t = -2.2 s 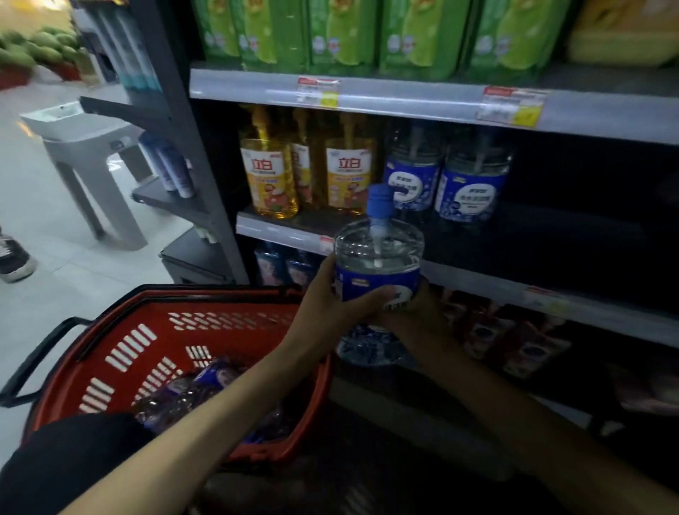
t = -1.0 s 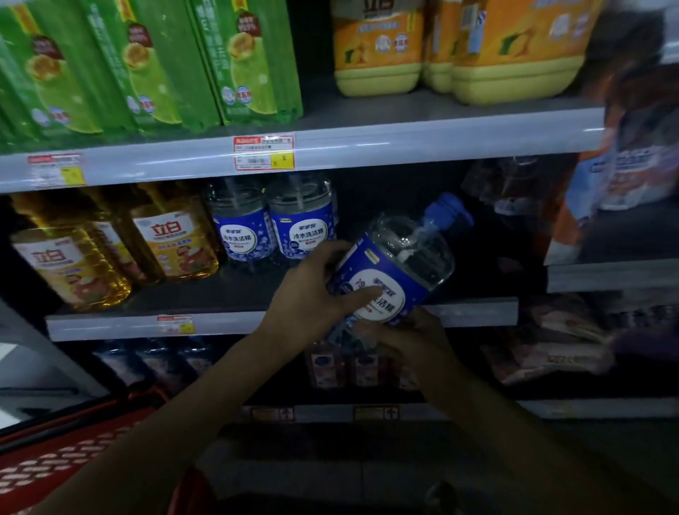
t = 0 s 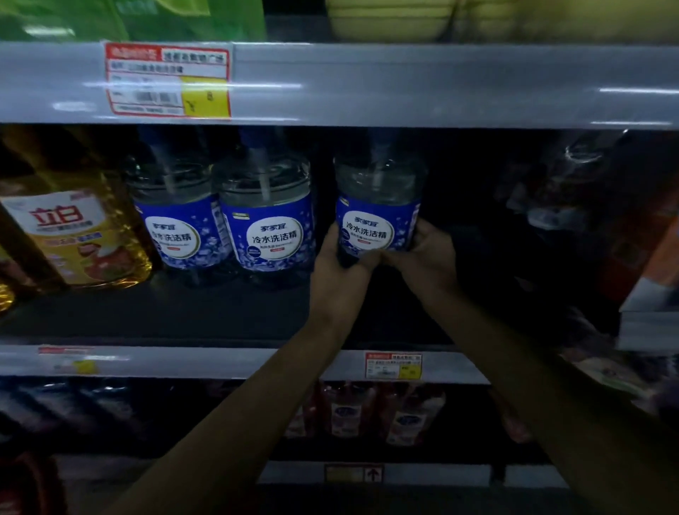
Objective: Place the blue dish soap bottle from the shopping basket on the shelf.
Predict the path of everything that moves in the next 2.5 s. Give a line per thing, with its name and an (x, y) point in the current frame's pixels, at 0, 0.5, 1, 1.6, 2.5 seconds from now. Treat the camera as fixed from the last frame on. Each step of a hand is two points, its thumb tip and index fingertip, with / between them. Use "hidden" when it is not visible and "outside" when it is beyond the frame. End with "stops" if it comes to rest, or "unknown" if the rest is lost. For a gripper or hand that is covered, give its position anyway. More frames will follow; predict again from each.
clear pump dish soap bottle with blue label: (377, 212) (361, 199) stops
left hand: (381, 252)/(356, 220) (378, 230)/(332, 206) (382, 266)/(358, 237) (293, 365)/(282, 273) outside
right hand: (362, 253)/(391, 222) (359, 240)/(375, 218) (372, 273)/(391, 226) (324, 361)/(340, 266) outside

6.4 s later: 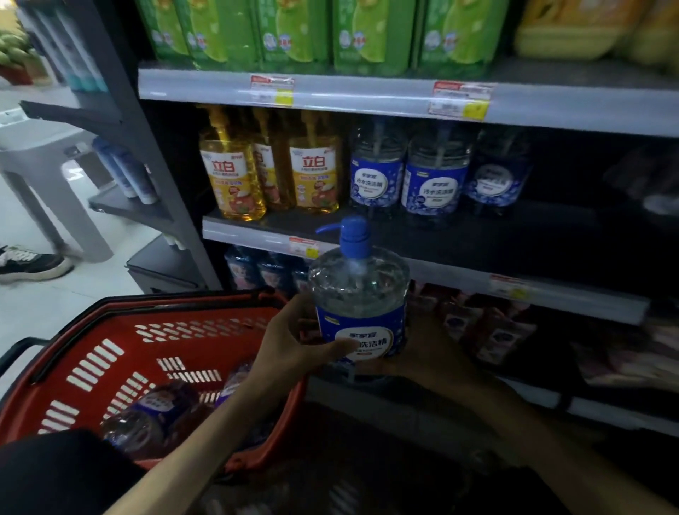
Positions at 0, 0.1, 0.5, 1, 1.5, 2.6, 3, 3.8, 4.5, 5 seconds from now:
clear pump dish soap bottle with blue label: (361, 313) (374, 309) (417, 276) (488, 223) (506, 211) (491, 189) stops
left hand: (350, 347)/(332, 300) (368, 344)/(348, 298) (417, 308)/(394, 263) (490, 250)/(467, 195) (506, 230)/(484, 188) (502, 203)/(476, 182) (501, 200)/(477, 185) (469, 243)/(458, 212) (281, 345)/(278, 296) (206, 410)/(206, 393)

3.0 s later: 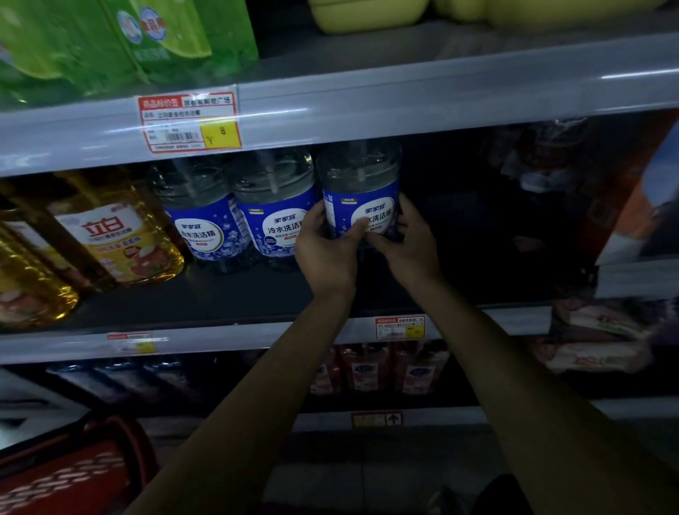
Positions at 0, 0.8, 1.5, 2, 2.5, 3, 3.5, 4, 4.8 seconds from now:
left hand: (365, 221)/(334, 206) (325, 301)/(303, 259) outside/(21, 497) outside outside outside outside outside outside
right hand: (365, 237)/(390, 195) (353, 298)/(369, 252) (125, 489)/(129, 395) outside outside outside outside outside outside

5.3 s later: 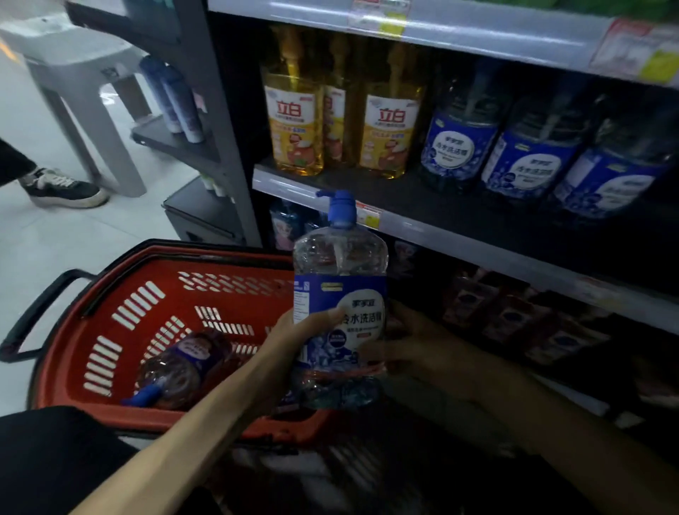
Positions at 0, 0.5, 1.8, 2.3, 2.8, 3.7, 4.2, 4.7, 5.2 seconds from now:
clear pump dish soap bottle with blue label: (339, 316) (417, 321) outside outside outside outside outside stops
left hand: (342, 322)/(349, 304) (414, 322)/(406, 299) outside outside outside outside outside (653, 271)/(663, 210) (463, 293)/(458, 224)
right hand: (359, 357)/(352, 305) (415, 371)/(421, 313) outside outside outside (675, 224)/outside outside outside (500, 286)/(518, 213)

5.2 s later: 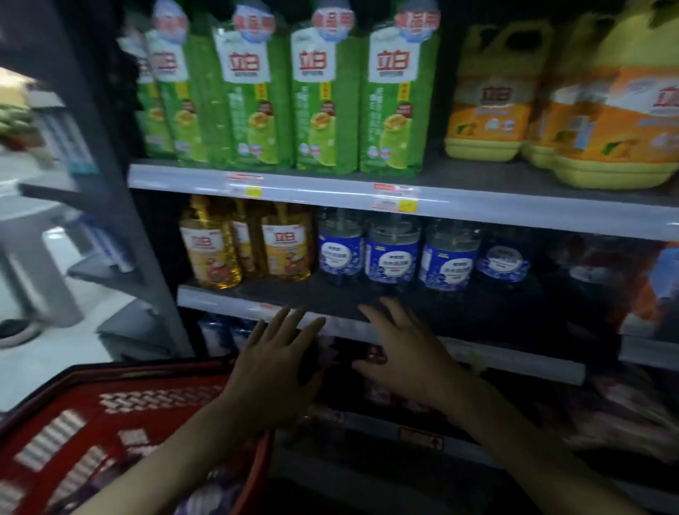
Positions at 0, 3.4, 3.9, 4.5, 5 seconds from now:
clear pump dish soap bottle with blue label: hidden (163, 421) (200, 386) (223, 378) (321, 360)
left hand: (324, 371)/(321, 316) (169, 429)/(201, 392) (185, 390)/(176, 380) (247, 390)/(237, 362) (330, 389)/(310, 335)
right hand: (353, 359)/(361, 301) (189, 471)/(207, 407) (224, 423)/(233, 394) (244, 417)/(260, 375) (315, 403)/(342, 352)

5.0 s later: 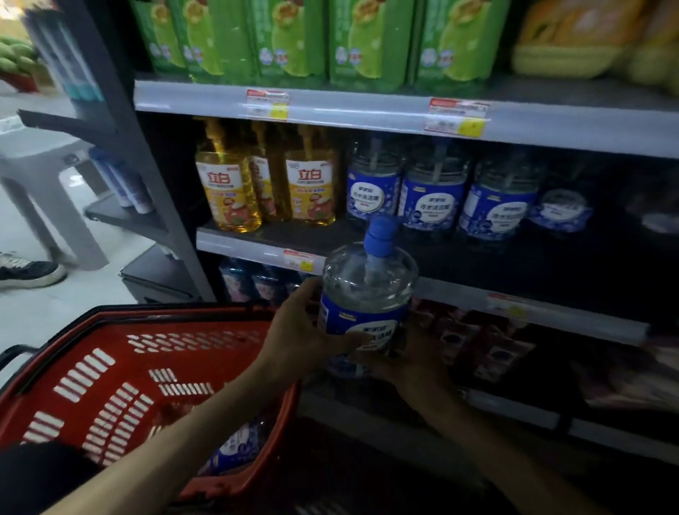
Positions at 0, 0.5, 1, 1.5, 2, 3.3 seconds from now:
clear pump dish soap bottle with blue label: (364, 308) (554, 280) (632, 230) (614, 213) (603, 211) (569, 220)
left hand: (365, 340)/(340, 282) (516, 326)/(484, 258) (598, 274)/(575, 218) (591, 237)/(549, 204) (585, 232)/(544, 207) (269, 367)/(269, 322)
right hand: (347, 353)/(375, 301) (465, 327)/(508, 275) (551, 267)/(603, 230) (555, 254)/(595, 220) (557, 256)/(589, 225) (336, 360)/(344, 314)

